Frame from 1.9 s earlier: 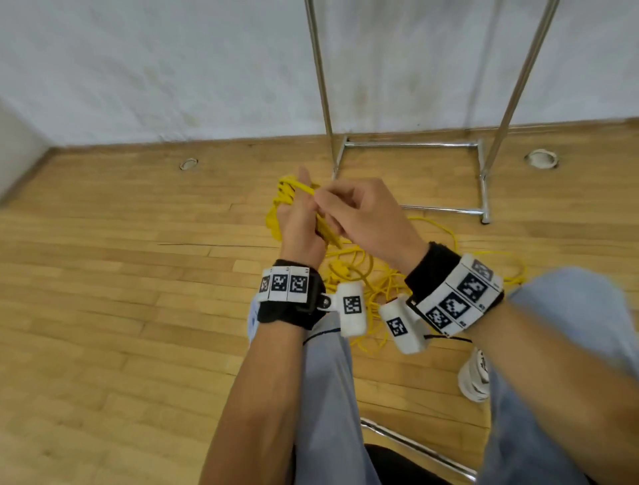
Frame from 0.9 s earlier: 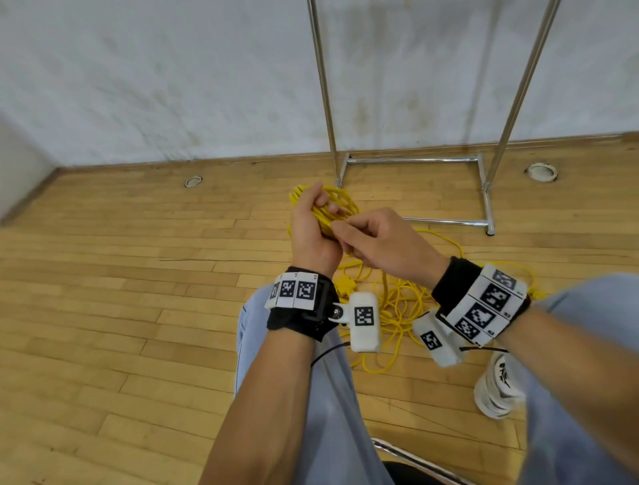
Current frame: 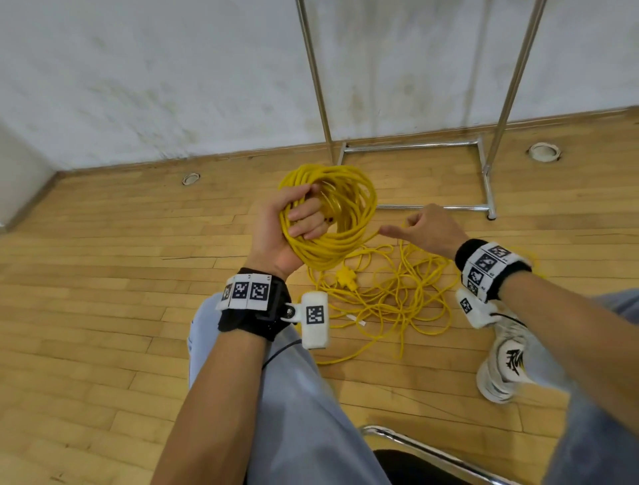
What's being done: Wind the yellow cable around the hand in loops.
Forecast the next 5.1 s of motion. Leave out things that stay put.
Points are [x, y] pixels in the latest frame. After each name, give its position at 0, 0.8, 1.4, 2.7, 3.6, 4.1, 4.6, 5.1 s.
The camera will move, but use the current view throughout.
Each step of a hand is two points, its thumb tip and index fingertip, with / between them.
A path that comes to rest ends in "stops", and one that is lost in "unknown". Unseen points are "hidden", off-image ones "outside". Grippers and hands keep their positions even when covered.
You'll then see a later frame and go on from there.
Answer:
yellow extension cable: [334, 215] [346, 227] [316, 206] [310, 189] [323, 211] [355, 241] [337, 208] [332, 194]
left hand: [317, 190]/[321, 192] [353, 234]/[344, 235] [334, 215]/[327, 223] [319, 190]/[311, 201] [306, 188]/[300, 194] [368, 259]/[357, 256] [358, 221]/[354, 227] [357, 208]/[358, 210]
right hand: [377, 226]/[421, 231] [359, 183]/[361, 187] [345, 183]/[363, 211] [327, 240]/[324, 271] [366, 251]/[400, 269] [368, 214]/[375, 224] [365, 192]/[395, 213] [336, 212]/[337, 206]

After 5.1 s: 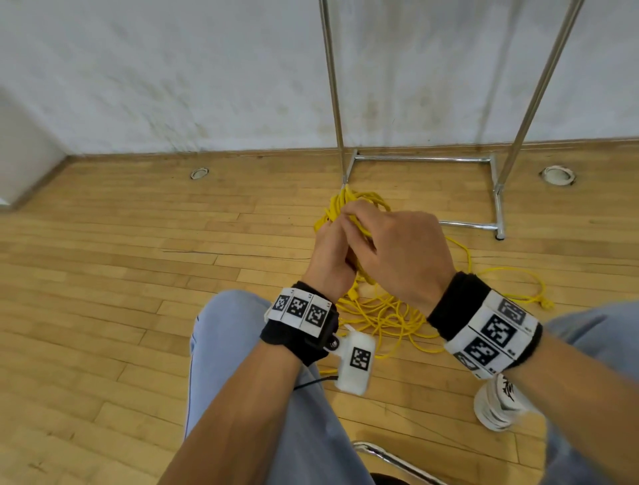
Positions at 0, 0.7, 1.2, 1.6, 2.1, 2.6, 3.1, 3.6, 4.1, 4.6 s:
yellow extension cable: [344, 202] [342, 210] [341, 195] [370, 229] [311, 201] [341, 210] [340, 217] [339, 224] [324, 212] [338, 230]
left hand: [368, 218]/[368, 221] [344, 194]/[343, 205] [362, 201]/[346, 218] [374, 213]/[372, 220] [323, 191]/[316, 207] [352, 183]/[377, 228] [322, 197]/[356, 214] [337, 191]/[329, 209] [301, 189]/[290, 199] [330, 209]/[326, 210]
right hand: [347, 222]/[349, 215] [347, 237]/[355, 239] [360, 250]/[365, 254] [410, 189]/[424, 192] [352, 255]/[354, 267] [373, 204]/[365, 224] [343, 244]/[340, 251] [348, 251]/[354, 274] [387, 258]/[419, 279] [426, 216]/[444, 228]

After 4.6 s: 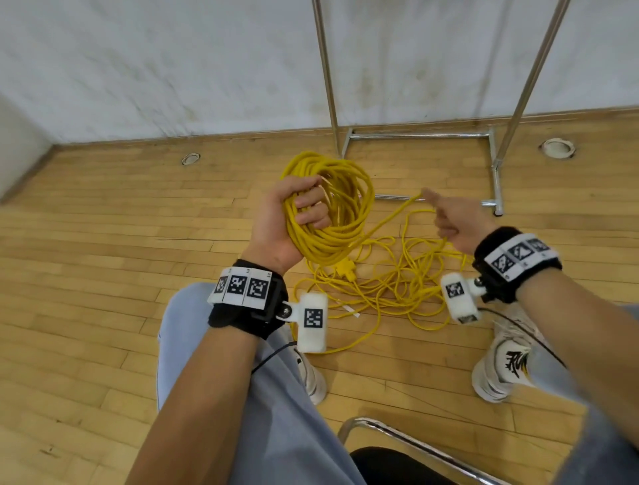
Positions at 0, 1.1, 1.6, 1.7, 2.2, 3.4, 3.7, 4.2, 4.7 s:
yellow extension cable: [332, 208] [329, 175] [345, 128] [334, 123] [351, 129] [329, 128] [309, 136] [301, 128] [316, 120]
left hand: [321, 185]/[317, 186] [359, 197]/[360, 203] [360, 120]/[363, 132] [351, 116]/[355, 131] [339, 110]/[349, 115] [305, 97]/[309, 95] [285, 100]/[288, 99] [289, 105]/[280, 111] [296, 89]/[297, 96]
right hand: [422, 191]/[441, 203] [353, 183]/[352, 146] [358, 135]/[354, 153] [343, 120]/[354, 147] [356, 100]/[364, 130] [389, 153]/[427, 160] [423, 168]/[438, 171] [333, 212]/[329, 201] [345, 157]/[373, 186]

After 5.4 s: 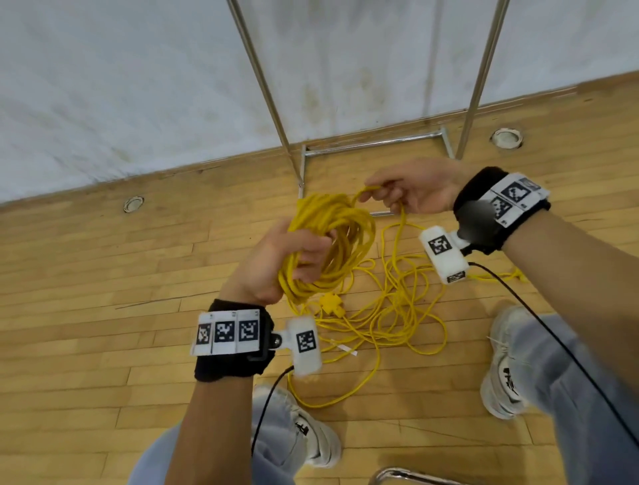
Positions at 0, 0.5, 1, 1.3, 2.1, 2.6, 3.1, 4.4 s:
yellow extension cable: [332, 240] [311, 225] [263, 232] [270, 239] [279, 253] [259, 235] [280, 230] [272, 221]
left hand: [331, 248]/[334, 241] [332, 247]/[328, 245] [300, 236]/[299, 239] [292, 242]/[299, 241] [285, 228]/[279, 243] [219, 219]/[219, 223] [240, 214]/[255, 211] [237, 202]/[249, 200]
right hand: [364, 184]/[364, 197] [342, 187]/[337, 202] [296, 225]/[281, 207] [284, 242]/[280, 227] [288, 270]/[288, 252] [329, 256]/[370, 269] [363, 259]/[397, 252] [358, 233]/[402, 232]

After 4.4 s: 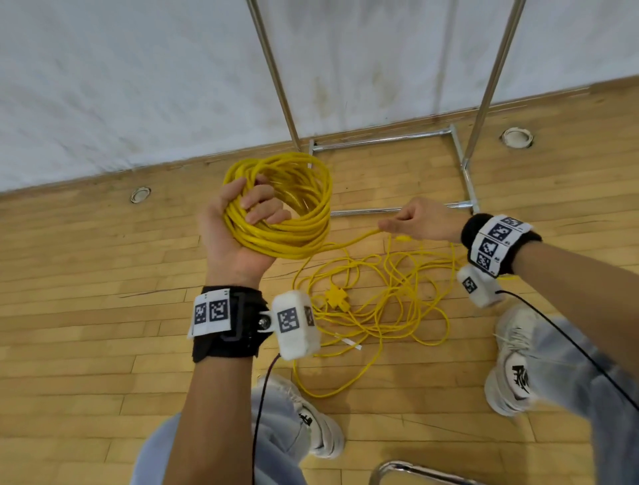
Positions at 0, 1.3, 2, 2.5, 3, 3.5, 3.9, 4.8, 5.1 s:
yellow extension cable: [290, 207] [320, 232] [298, 216] [289, 212] [347, 244] [348, 257] [296, 224] [288, 233] [266, 219]
left hand: [257, 186]/[269, 184] [316, 206]/[312, 207] [279, 187]/[272, 195] [263, 190]/[274, 187] [358, 251]/[344, 240] [358, 280]/[345, 276] [326, 231]/[327, 232] [264, 194]/[262, 212] [231, 202]/[228, 207]
right hand: [373, 223]/[417, 223] [395, 210]/[385, 215] [312, 280]/[338, 304] [363, 221]/[405, 231] [372, 199]/[403, 229] [379, 210]/[428, 185] [333, 211]/[334, 231] [320, 258]/[364, 279] [337, 250]/[383, 260]

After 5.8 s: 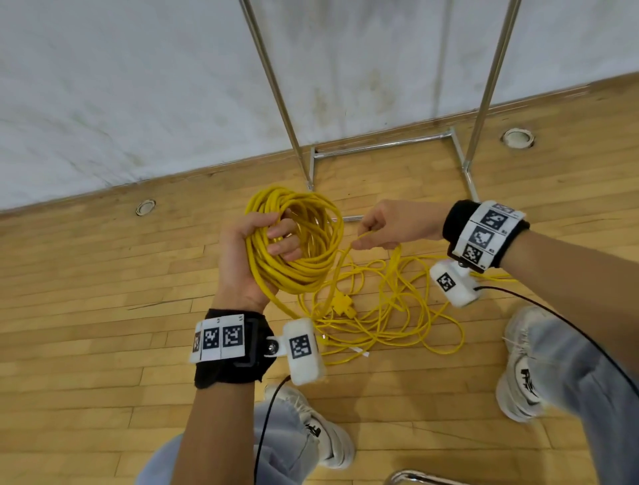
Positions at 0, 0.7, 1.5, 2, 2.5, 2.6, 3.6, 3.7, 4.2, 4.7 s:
yellow extension cable: [302, 240] [318, 231] [306, 230] [282, 251] [297, 242] [296, 242] [288, 233] [277, 231] [256, 230] [279, 231]
left hand: [280, 218]/[287, 215] [306, 229]/[314, 215] [330, 253]/[323, 251] [273, 226]/[277, 224] [287, 204]/[291, 216] [293, 207]/[289, 222] [285, 211]/[283, 213] [267, 208]/[266, 210] [240, 208]/[238, 210] [275, 210]/[275, 211]
right hand: [352, 245]/[369, 249] [361, 183]/[371, 189] [332, 209]/[340, 226] [311, 280]/[329, 287] [321, 271]/[369, 286] [324, 271]/[350, 295] [325, 283]/[314, 272] [326, 275]/[316, 255] [332, 264]/[345, 276] [333, 244]/[333, 245]

